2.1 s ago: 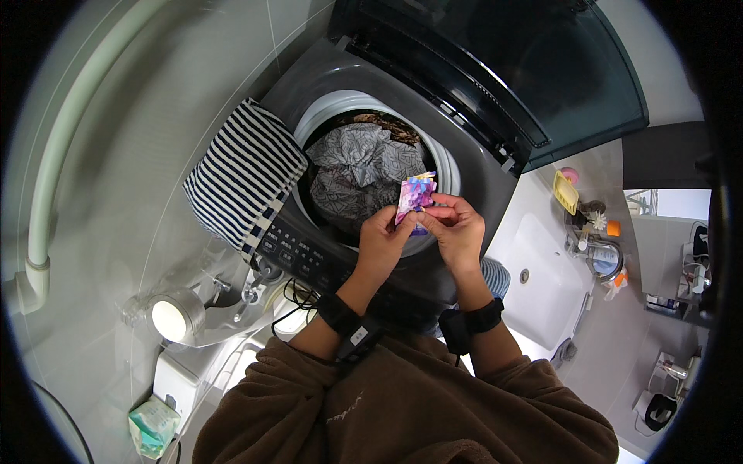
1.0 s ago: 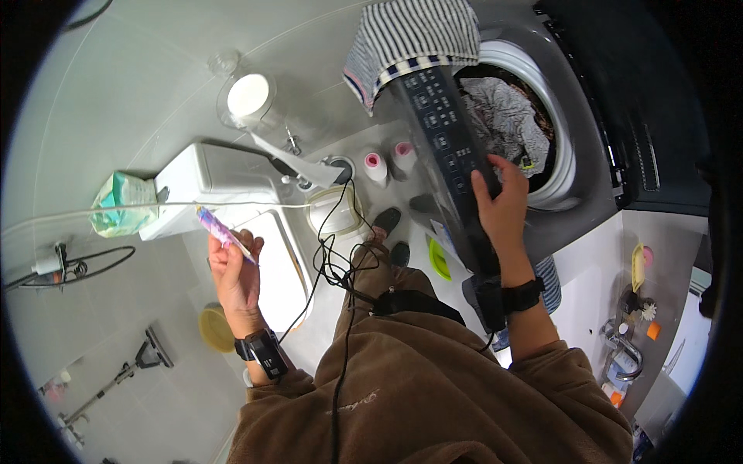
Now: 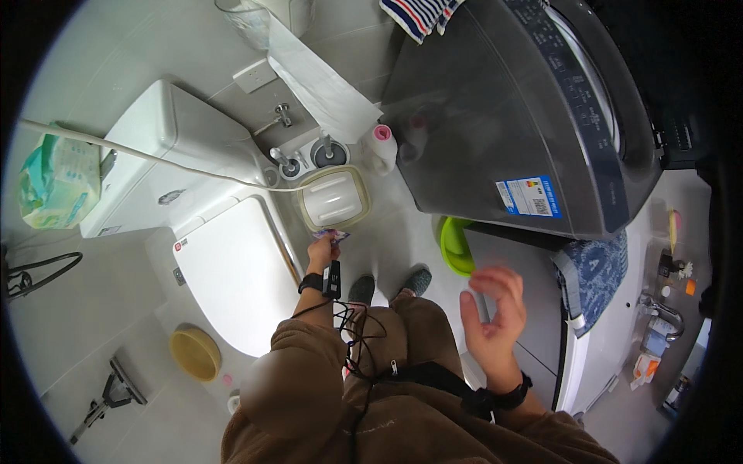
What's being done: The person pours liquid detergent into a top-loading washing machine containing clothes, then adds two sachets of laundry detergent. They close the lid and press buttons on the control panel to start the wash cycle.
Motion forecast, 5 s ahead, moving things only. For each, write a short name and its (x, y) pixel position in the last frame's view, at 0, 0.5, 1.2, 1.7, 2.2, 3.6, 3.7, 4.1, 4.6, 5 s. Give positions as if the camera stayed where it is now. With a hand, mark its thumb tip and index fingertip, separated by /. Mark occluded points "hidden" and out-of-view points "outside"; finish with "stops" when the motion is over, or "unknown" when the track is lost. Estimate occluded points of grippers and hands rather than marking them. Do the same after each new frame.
white trash bin swing lid: (332, 198) (318, 190) (327, 205) (404, 244) stops
gray cabinet door: (522, 290) (522, 290) (522, 290) (519, 318) (470, 312) (504, 307) stops
left hand: (331, 233)/(331, 238) (325, 210)/(329, 214) (340, 217)/(332, 203) (506, 309)/(522, 300) (502, 357)/(507, 334) (522, 360)/(524, 340) stops
right hand: (470, 292)/(478, 282) (475, 278)/(479, 274) (539, 344)/(549, 351) (530, 382)/(535, 387) (519, 355)/(522, 344) (540, 261)/(552, 263) (540, 260)/(552, 262) (540, 262)/(551, 264) stops

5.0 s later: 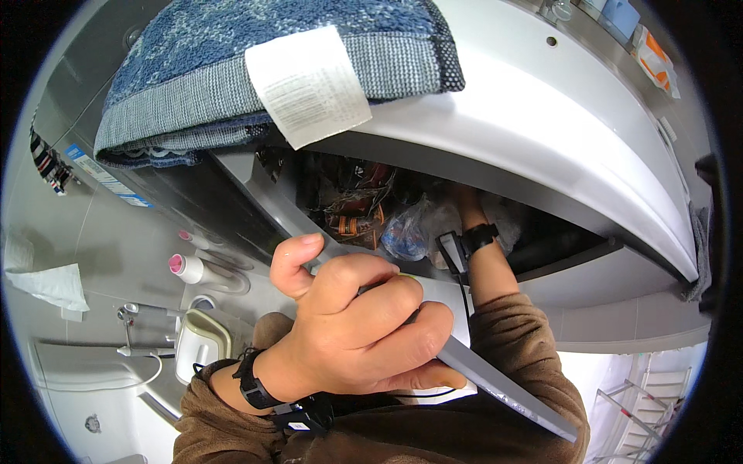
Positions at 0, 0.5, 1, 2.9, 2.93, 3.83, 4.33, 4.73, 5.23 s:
red detergent sachet: hidden (474, 235) (537, 404) hidden hidden (115, 24) (126, 24) (129, 39) (124, 39)
gray cabinet door: (389, 299) (383, 302) (443, 273) hidden hidden hidden hidden hidden hidden
left hand: (468, 368)/(423, 326) (460, 360)/(425, 326) (470, 293)/(468, 256) unknown
right hand: (447, 171)/(460, 158) (493, 238)/(500, 233) (547, 393)/(552, 393) unknown

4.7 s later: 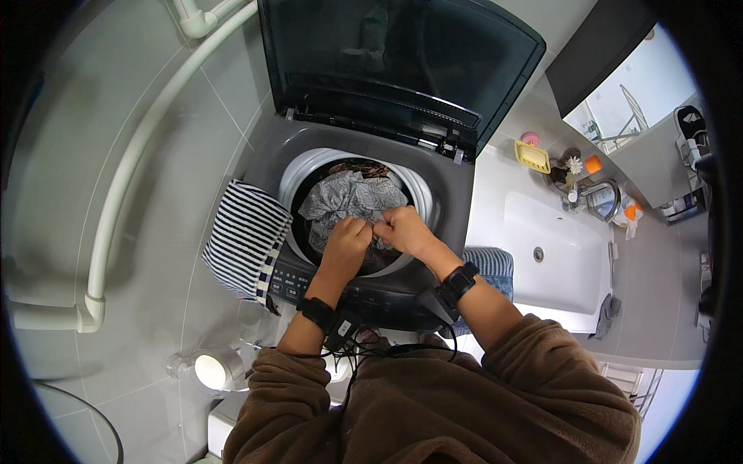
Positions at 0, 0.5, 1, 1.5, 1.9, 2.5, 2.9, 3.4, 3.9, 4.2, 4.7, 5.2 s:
red detergent sachet: (373, 234) (367, 233) (367, 240) (376, 223) (382, 233) (371, 216) (380, 207) (371, 210) (369, 211) (369, 211) (371, 209) (383, 199)
left hand: (365, 237)/(365, 235) (367, 226)/(359, 226) (375, 218)/(372, 214) (369, 225)/(370, 220) (370, 231)/(369, 226) (339, 196)/(359, 197) (356, 201)/(379, 201) (353, 210)/(378, 209) (355, 213)/(375, 212) (356, 213)/(375, 211) (356, 210)/(373, 211) (367, 200)/(386, 204)
right hand: (374, 227)/(384, 230) (374, 216)/(377, 223) (386, 216)/(386, 211) (382, 219)/(389, 216) (387, 209)/(392, 217) (398, 208)/(392, 209) (380, 198)/(387, 204) (367, 196)/(381, 210) (364, 200)/(377, 210) (364, 200)/(375, 208) (366, 200)/(375, 209) (381, 184)/(384, 198)

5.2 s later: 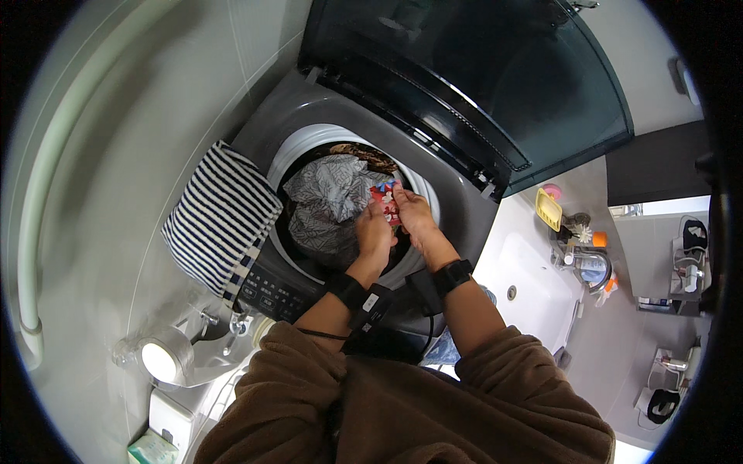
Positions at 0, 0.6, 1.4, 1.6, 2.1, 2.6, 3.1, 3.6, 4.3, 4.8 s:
left hand: (369, 198)/(386, 207) (373, 197)/(379, 209) (369, 191)/(387, 209) (369, 192)/(384, 209) (379, 198)/(386, 216) (367, 193)/(387, 223) (384, 197)/(389, 214) (377, 195)/(384, 212) (387, 196)/(390, 213) (383, 193)/(385, 205)
right hand: (390, 186)/(387, 201) (378, 193)/(377, 199) (387, 184)/(377, 197) (380, 200)/(378, 205) (386, 189)/(386, 196) (387, 190)/(385, 199) (381, 191)/(378, 194) (381, 188)/(377, 194) (379, 186)/(378, 190) (383, 193)/(383, 198)

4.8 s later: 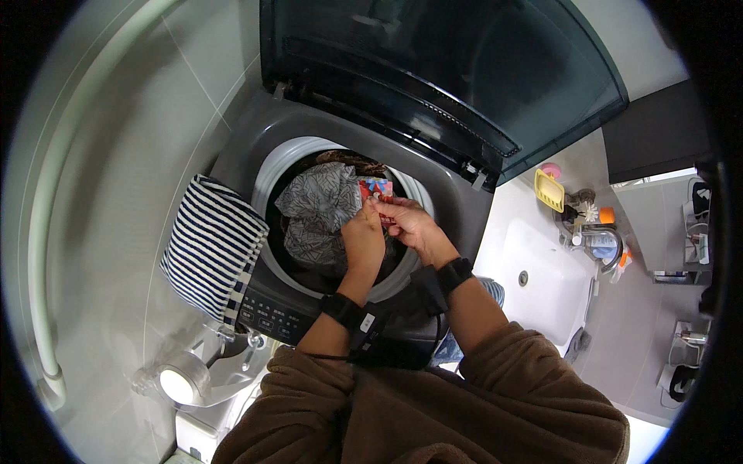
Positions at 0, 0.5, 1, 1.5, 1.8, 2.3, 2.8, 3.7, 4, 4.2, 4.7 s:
left hand: (369, 199)/(376, 209) (375, 201)/(377, 210) (364, 197)/(375, 225) (366, 203)/(375, 224) (368, 202)/(379, 222) (362, 199)/(371, 207) (373, 203)/(375, 216) (367, 199)/(368, 217) (371, 197)/(378, 212) (370, 199)/(376, 214) (380, 203)/(378, 224)
right hand: (371, 198)/(373, 202) (376, 185)/(374, 191) (371, 194)/(371, 200) (370, 192)/(371, 198) (373, 187)/(374, 191) (366, 196)/(370, 203) (372, 185)/(372, 190) (372, 192)/(376, 200) (381, 196)/(378, 203) (378, 196)/(376, 199) (384, 187)/(382, 191)

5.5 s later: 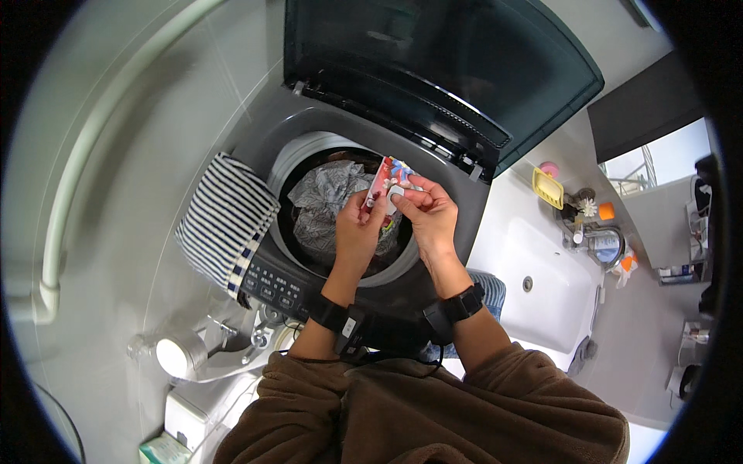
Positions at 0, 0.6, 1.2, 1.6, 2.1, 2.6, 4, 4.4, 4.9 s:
red detergent sachet: (392, 186) (259, 381) (318, 373) (311, 351) hidden hidden hidden hidden hidden
dark translucent washing machine lid: (435, 67) (435, 67) hidden hidden hidden hidden (427, 49) (429, 53) (358, 163)
navy and white striped towel: (226, 223) (226, 223) (226, 223) (226, 223) (226, 223) (226, 223) (224, 203) (222, 199) (179, 299)
left hand: (382, 199)/(380, 195) (267, 388)/(263, 382) (315, 375)/(312, 378) (310, 352)/(306, 354) (307, 348)/(302, 353) (326, 365)/(326, 368) (259, 253)/(218, 221) (221, 247)/(211, 224) (161, 326)/(148, 318)
right hand: (395, 198)/(406, 179) (371, 304)/(365, 288) (398, 290)/(390, 275) (427, 273)/(423, 246) (433, 275)/(430, 245) (406, 285)/(398, 268) (534, 66)/(575, 51) (574, 58)/(577, 51) (501, 276)/(513, 272)

